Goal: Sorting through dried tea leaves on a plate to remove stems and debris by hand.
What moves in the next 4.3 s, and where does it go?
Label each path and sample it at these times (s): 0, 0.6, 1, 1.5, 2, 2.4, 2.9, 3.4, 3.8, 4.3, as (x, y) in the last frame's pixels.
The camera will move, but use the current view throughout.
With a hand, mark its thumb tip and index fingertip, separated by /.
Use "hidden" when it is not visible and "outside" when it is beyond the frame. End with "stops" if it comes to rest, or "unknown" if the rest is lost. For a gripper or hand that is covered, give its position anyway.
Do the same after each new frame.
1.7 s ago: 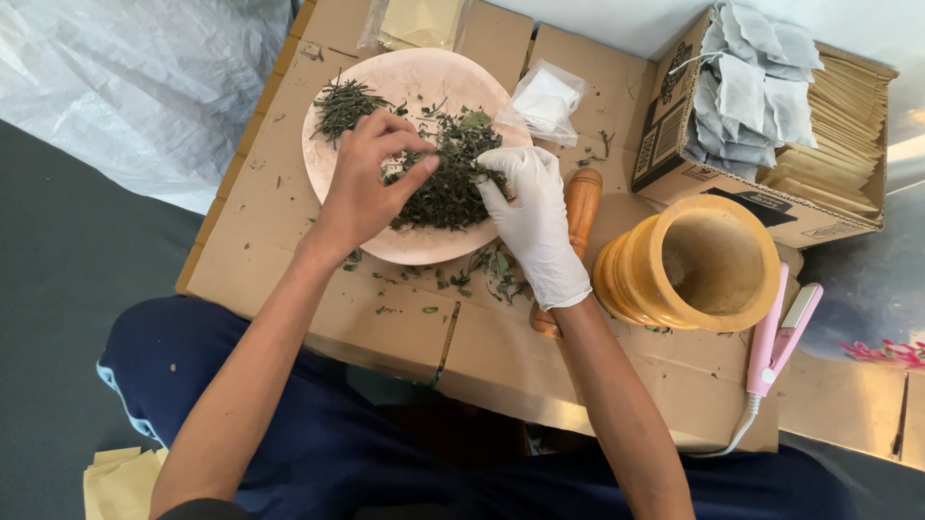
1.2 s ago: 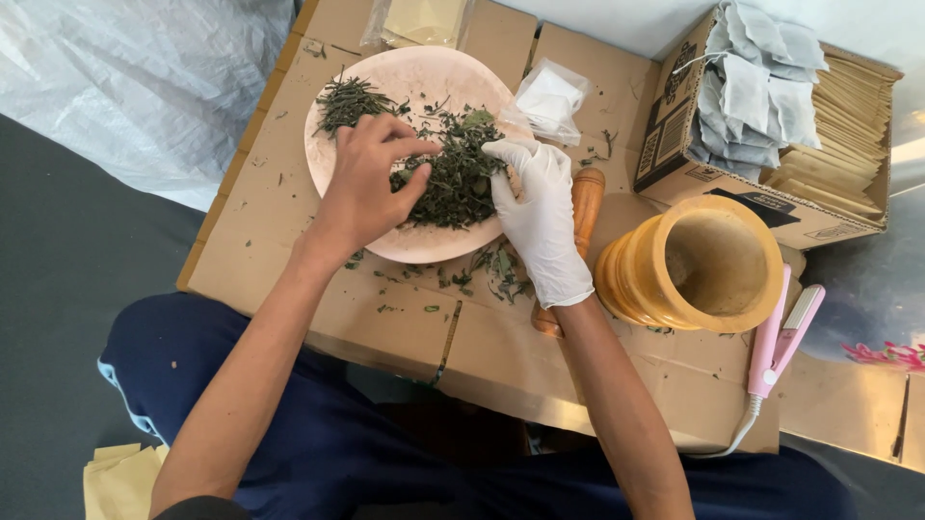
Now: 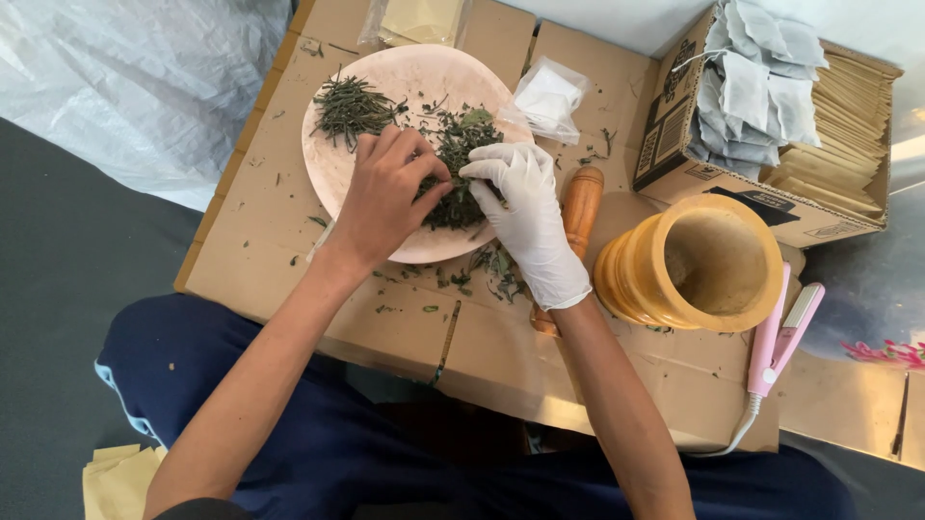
left hand: (447, 183)/(440, 181) (437, 172)/(433, 173) (361, 109)/(351, 107) (340, 93)/(324, 88) (467, 216)/(455, 172) (448, 167)/(446, 158) (429, 155)/(430, 148) (441, 174)/(438, 167) (424, 185)/(439, 155) (418, 205)/(441, 140)
right hand: (470, 177)/(462, 172) (482, 161)/(472, 152) (479, 178)/(466, 169) (505, 170)/(473, 152) (501, 170)/(477, 142) (499, 162)/(481, 132) (465, 203)/(466, 162) (478, 183)/(463, 161) (478, 169)/(477, 146) (479, 152)/(461, 111)

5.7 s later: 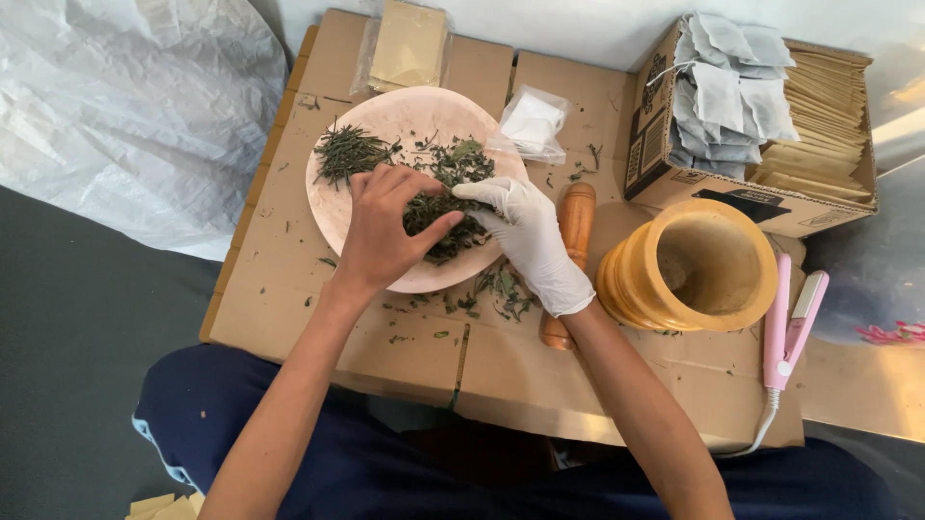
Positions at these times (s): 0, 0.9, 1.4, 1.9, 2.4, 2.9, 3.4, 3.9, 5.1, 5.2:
pile of dried tea leaves: (448, 209) (424, 228) stops
thin tea stem: hidden hidden (445, 204) (448, 202) (418, 179) (343, 151) hidden hidden hidden hidden
thin tea stem: hidden hidden hidden hidden hidden hidden hidden (461, 198) (335, 129) (336, 129)
left hand: (459, 211)/(446, 195) (446, 210)/(443, 209) (443, 203)/(440, 204) (441, 204)/(437, 204) (409, 186)/(404, 185) (341, 157)/(334, 160) (365, 154)/(355, 145) (452, 206)/(447, 200) (343, 136)/(336, 141) (338, 135)/(332, 141)
right hand: (452, 207)/(458, 175) (467, 202)/(463, 180) (459, 201)/(454, 175) (464, 190)/(463, 183) (471, 182)/(469, 178) (481, 217)/(477, 196) (474, 215)/(477, 206) (467, 208)/(470, 202) (476, 207)/(475, 198) (477, 206)/(476, 197)

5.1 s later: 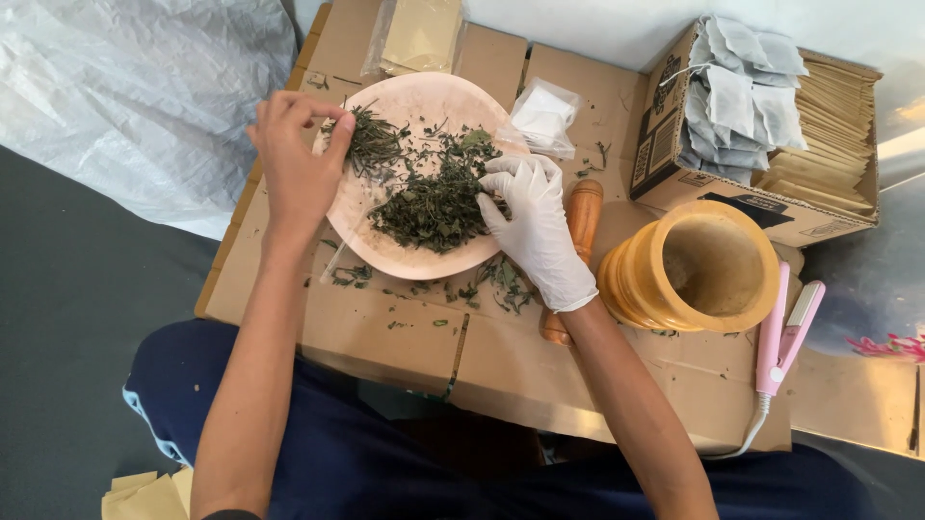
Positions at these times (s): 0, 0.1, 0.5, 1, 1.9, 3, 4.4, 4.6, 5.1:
left hand: (354, 115)/(346, 120) (349, 115)/(343, 120) (344, 118)/(340, 108) (436, 214)/(433, 198) (441, 180)/(440, 178) (448, 188)/(443, 191) (458, 200)/(454, 202) (445, 191)/(440, 192) (446, 185)/(443, 190)
right hand: (483, 197)/(483, 188) (484, 196)/(484, 187) (485, 196)/(483, 185) (488, 187)/(482, 182) (485, 184)/(473, 176) (472, 187)/(453, 179) (472, 189)/(467, 185) (494, 169)/(485, 167) (478, 171)/(471, 170)

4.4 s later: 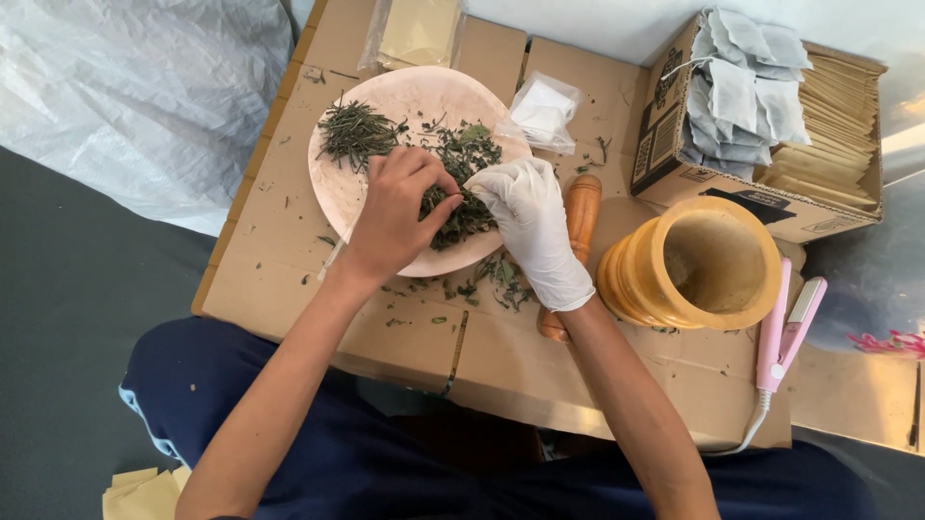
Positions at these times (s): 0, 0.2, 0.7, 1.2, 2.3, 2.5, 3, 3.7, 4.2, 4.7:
thin tea stem: (464, 191) (449, 186) (448, 176) (346, 130) hidden hidden hidden hidden hidden hidden
left hand: (458, 196)/(454, 198) (446, 187)/(440, 188) (447, 181)/(444, 186) (343, 130)/(337, 134) (419, 166)/(418, 166) (442, 178)/(442, 174) (458, 185)/(455, 186) (453, 180)/(450, 181) (446, 182)/(444, 177) (453, 181)/(449, 183)
right hand: (472, 185)/(468, 181) (495, 165)/(485, 163) (479, 167)/(471, 166) (512, 211)/(486, 166) (495, 198)/(490, 190) (495, 185)/(495, 175) (466, 185)/(463, 173) (479, 183)/(473, 166) (486, 170)/(502, 162) (476, 185)/(482, 165)

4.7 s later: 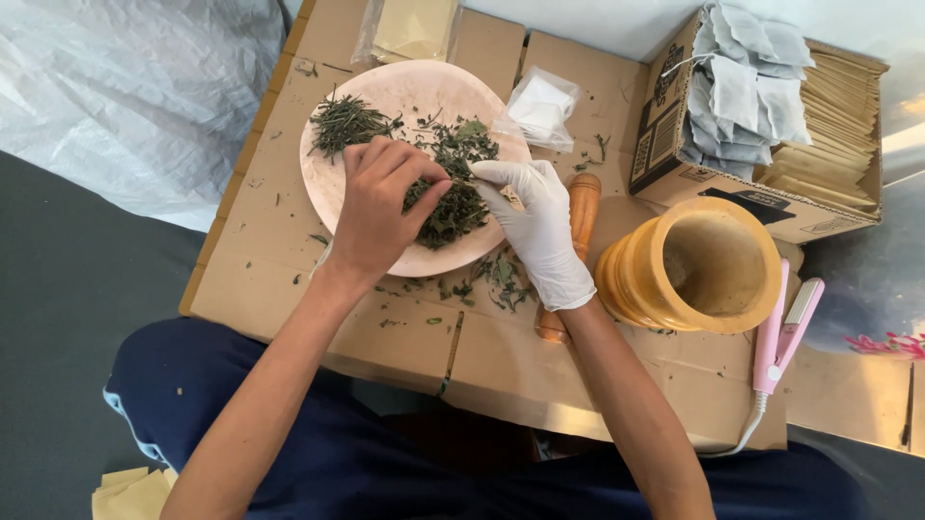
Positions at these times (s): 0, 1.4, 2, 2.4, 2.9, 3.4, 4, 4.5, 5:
thin tea stem: (461, 181) (457, 185) (340, 114) (334, 109) hidden hidden hidden hidden hidden
left hand: (449, 180)/(444, 182) (449, 185)/(443, 183) (334, 116)/(328, 120) (331, 119)/(324, 116) (444, 227)/(437, 180) (444, 206)/(441, 194) (448, 199)/(441, 187) (435, 178)/(423, 168) (441, 181)/(428, 170)
right hand: (472, 184)/(478, 163) (462, 182)/(461, 164) (490, 173)/(482, 155) (487, 179)/(483, 140) (474, 205)/(466, 175) (487, 188)/(477, 184) (462, 194)/(467, 189) (477, 207)/(471, 189) (467, 222)/(477, 213)

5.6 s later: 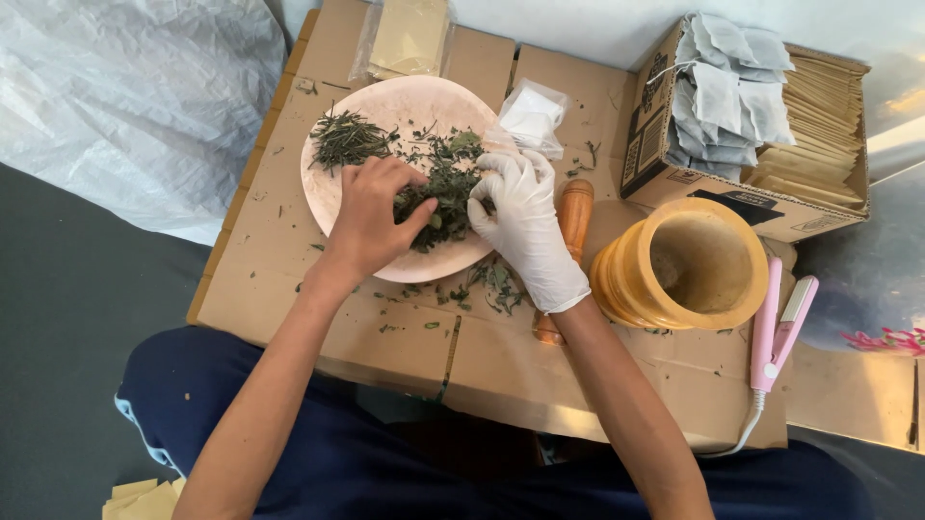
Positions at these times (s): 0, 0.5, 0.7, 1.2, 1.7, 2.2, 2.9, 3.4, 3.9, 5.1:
thin tea stem: hidden (455, 196) (446, 186) (441, 187) (436, 180) (335, 126) hidden hidden hidden hidden
left hand: (437, 203)/(427, 188) (448, 195)/(445, 191) (444, 186)/(439, 187) (441, 189)/(434, 190) (434, 183)/(431, 183) (333, 128)/(332, 123) (442, 205)/(437, 198) (428, 186)/(422, 191) (436, 194)/(430, 193) (336, 135)/(330, 128)
right hand: (472, 201)/(478, 196) (465, 198)/(466, 194) (469, 195)/(474, 189) (471, 187)/(471, 186) (462, 191)/(457, 176) (449, 232)/(464, 213) (462, 205)/(466, 200) (467, 197)/(471, 196) (471, 186)/(473, 186) (450, 216)/(442, 206)

